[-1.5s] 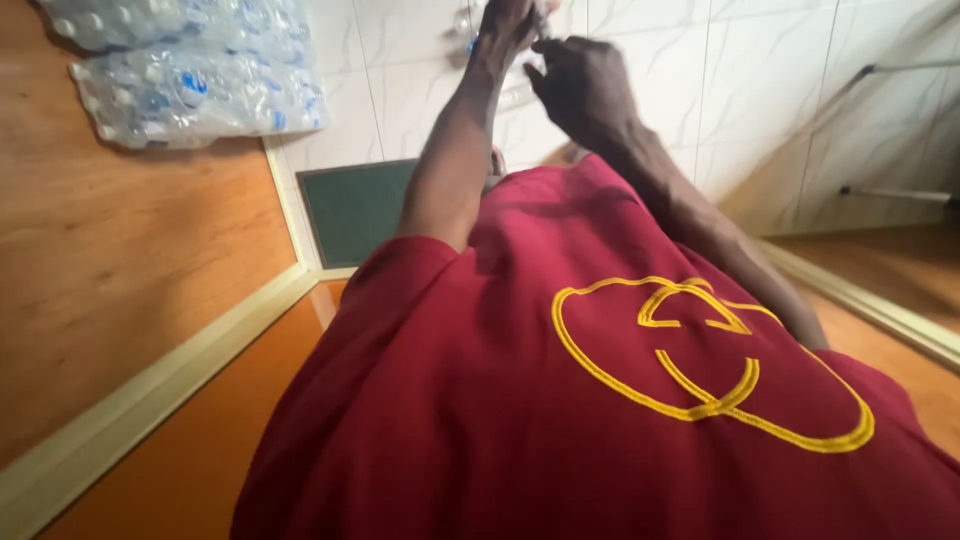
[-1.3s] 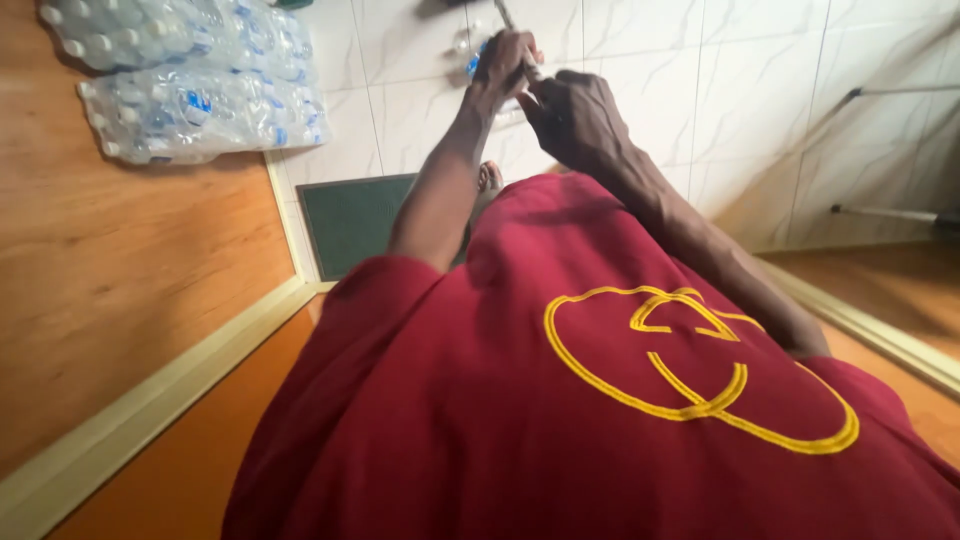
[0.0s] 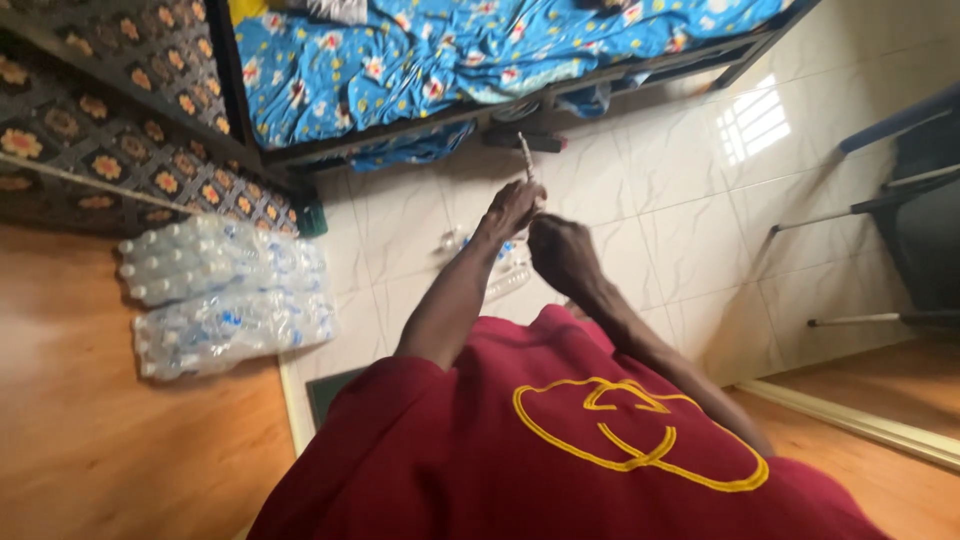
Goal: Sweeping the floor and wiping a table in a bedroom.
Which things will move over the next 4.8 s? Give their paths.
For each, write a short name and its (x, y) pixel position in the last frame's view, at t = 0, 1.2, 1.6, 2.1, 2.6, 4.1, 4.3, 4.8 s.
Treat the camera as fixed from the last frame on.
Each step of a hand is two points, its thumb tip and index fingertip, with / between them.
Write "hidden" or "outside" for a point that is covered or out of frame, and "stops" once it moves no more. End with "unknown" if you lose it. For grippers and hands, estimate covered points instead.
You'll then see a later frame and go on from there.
broom with patterned handle: (530, 165) (527, 174) (507, 181) (542, 227) hidden (626, 118) (635, 112) (589, 148)
white cloth: hidden hidden hidden hidden hidden hidden (459, 314) (519, 284)
left hand: (543, 204)/(543, 198) (538, 223)/(544, 205) (547, 235)/(557, 177) (520, 248)/(524, 241) (526, 205)/(540, 215) (491, 273)/(484, 260) (463, 281)/(456, 272) (538, 252)/(535, 231)
right hand: (537, 234)/(538, 237) (516, 214)/(523, 225) (529, 168)/(543, 199) (467, 252)/(472, 251) (500, 185)/(500, 206) (561, 141)/(574, 147) (584, 129)/(601, 142) (590, 148)/(593, 178)

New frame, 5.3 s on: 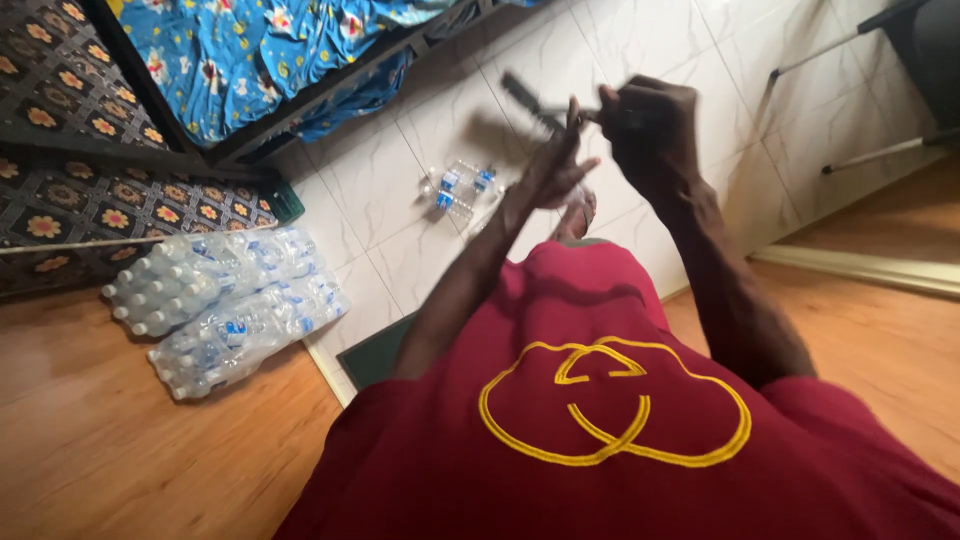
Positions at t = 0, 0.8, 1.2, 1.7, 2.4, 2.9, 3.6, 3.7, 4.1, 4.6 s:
broom with patterned handle: (562, 112) (492, 134) (457, 145) (446, 246) (390, 239) (382, 279) (562, 263) (612, 260) (768, 208) (851, 119)
white cloth: (570, 195) (461, 302) (473, 248) (453, 324) (386, 343) (438, 327) (548, 292) (593, 285) (742, 239) (950, 177)
left hand: (596, 162)/(562, 98) (445, 271)/(438, 262) (474, 207)/(455, 185) (464, 288)/(456, 270) (388, 305)/(378, 284) (379, 305)/(394, 285) (572, 245)/(547, 259) (625, 244)/(598, 257) (800, 184)/(757, 199) (907, 79)/(851, 107)

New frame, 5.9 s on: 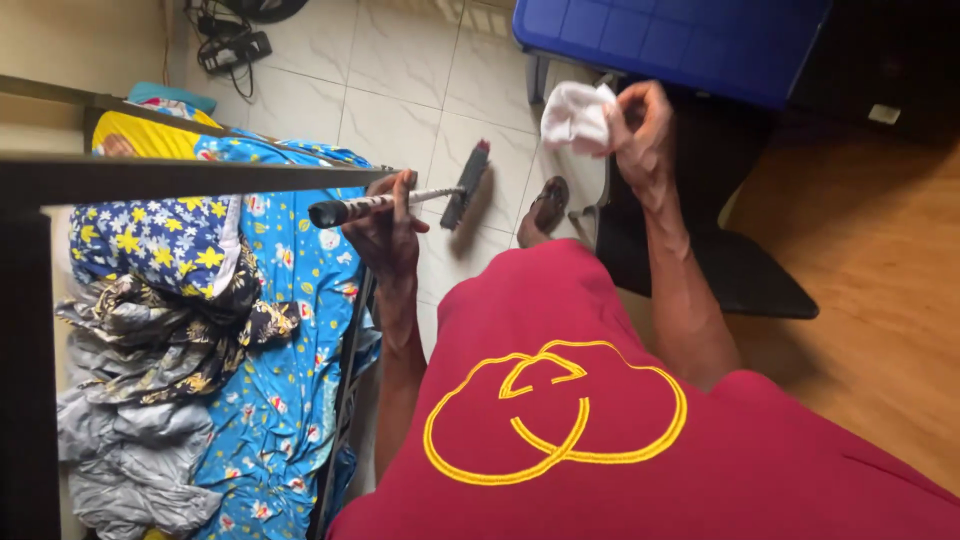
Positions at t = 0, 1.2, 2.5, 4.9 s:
broom with patterned handle: (425, 197) (430, 90) (394, 90) (436, 80)
white cloth: (579, 117) (624, 31) outside (618, 8)
left hand: (406, 177)/(409, 176) (409, 79)/(414, 75) (357, 80)/(365, 95) (398, 88)/(411, 97)
right hand: (610, 103)/(618, 101) (584, 69)/(600, 14) (645, 14)/outside outside

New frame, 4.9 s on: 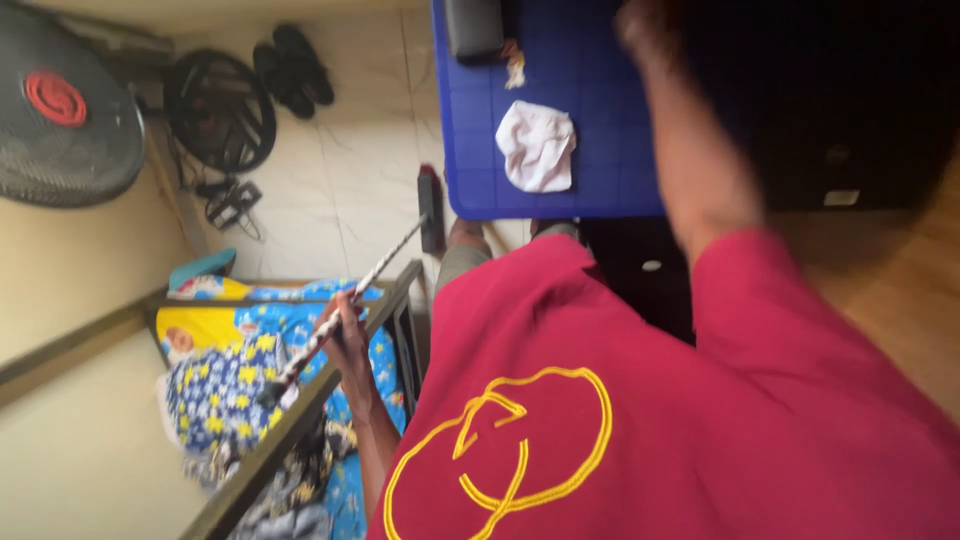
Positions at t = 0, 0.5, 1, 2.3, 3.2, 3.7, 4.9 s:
broom with patterned handle: (375, 272) (371, 274) (367, 274) (359, 287) (361, 287) (374, 291) (372, 295)
white cloth: (535, 145) (523, 151) (577, 66) (467, 201) (513, 190) (465, 149) (479, 194)
right hand: (589, 21)/outside (534, 202)/(520, 163) (544, 115)/(541, 72) (496, 237)/(460, 218) (530, 221)/(504, 216) (468, 170)/(454, 155) (501, 217)/(466, 210)

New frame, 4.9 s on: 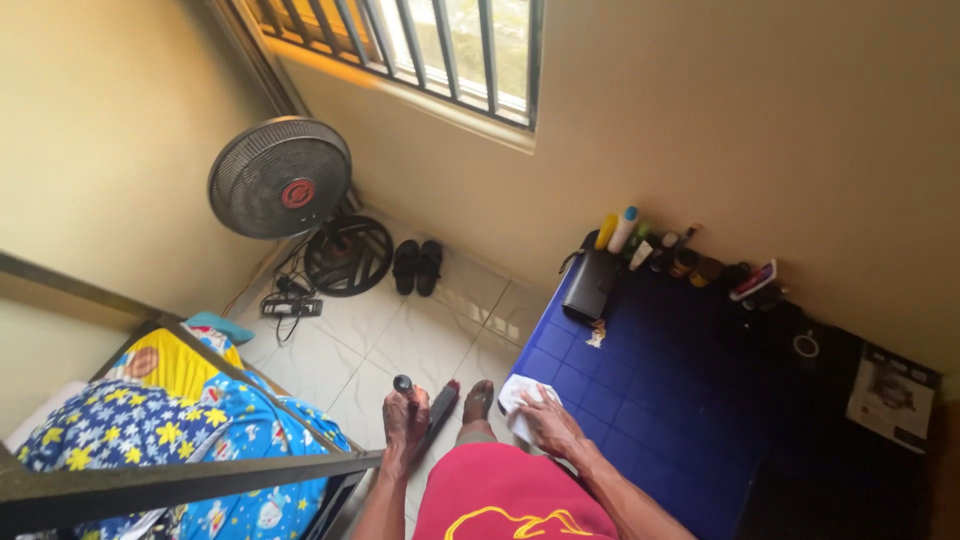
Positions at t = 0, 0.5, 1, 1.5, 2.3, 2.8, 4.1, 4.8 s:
white cloth: (526, 405) (628, 421) (541, 363) (577, 427) (546, 405) (516, 369) (577, 402) (531, 406)
right hand: (537, 431)/(517, 406) (627, 438)/(621, 410) (542, 391)/(527, 359) (576, 439)/(568, 426) (556, 423)/(538, 400) (528, 396)/(508, 369) (578, 408)/(571, 392) (542, 427)/(525, 405)

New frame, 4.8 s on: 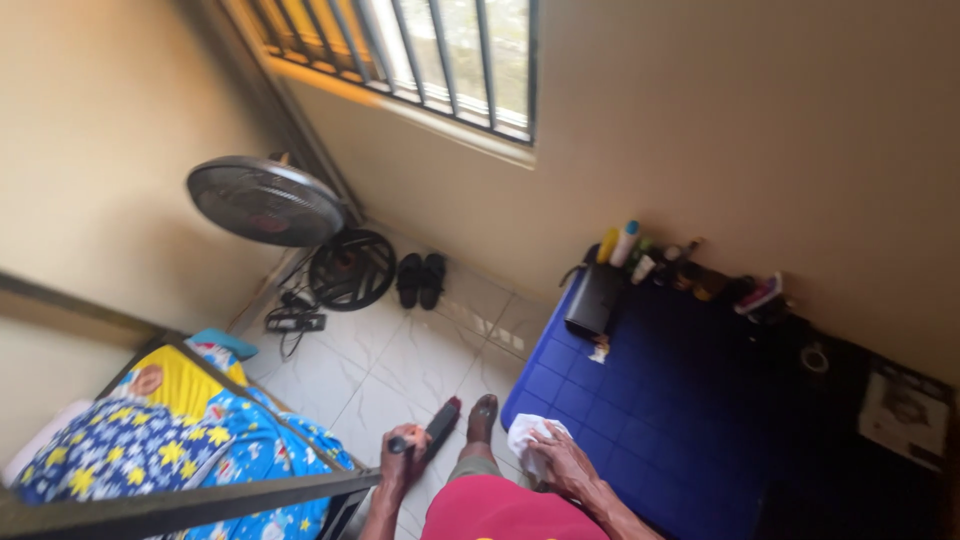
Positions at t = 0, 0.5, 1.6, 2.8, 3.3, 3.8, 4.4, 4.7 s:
broom with patterned handle: (422, 438) (422, 431) (432, 427) (446, 421) (437, 419) (444, 414) stops
white cloth: (535, 444) (602, 394) (595, 378) (569, 425) (675, 390) (595, 414) (685, 396) (602, 400)
left hand: (424, 433)/(425, 442) (428, 429)/(431, 432) (431, 425)/(433, 427) (437, 416)/(439, 418) (434, 412)/(437, 416) (436, 404)/(438, 408) stops
right hand: (547, 467)/(528, 443) (596, 421)/(590, 391) (585, 406)/(594, 364) (579, 465)/(563, 416) (656, 413)/(675, 370) (598, 446)/(594, 402) (663, 411)/(687, 380) (599, 430)/(604, 389)

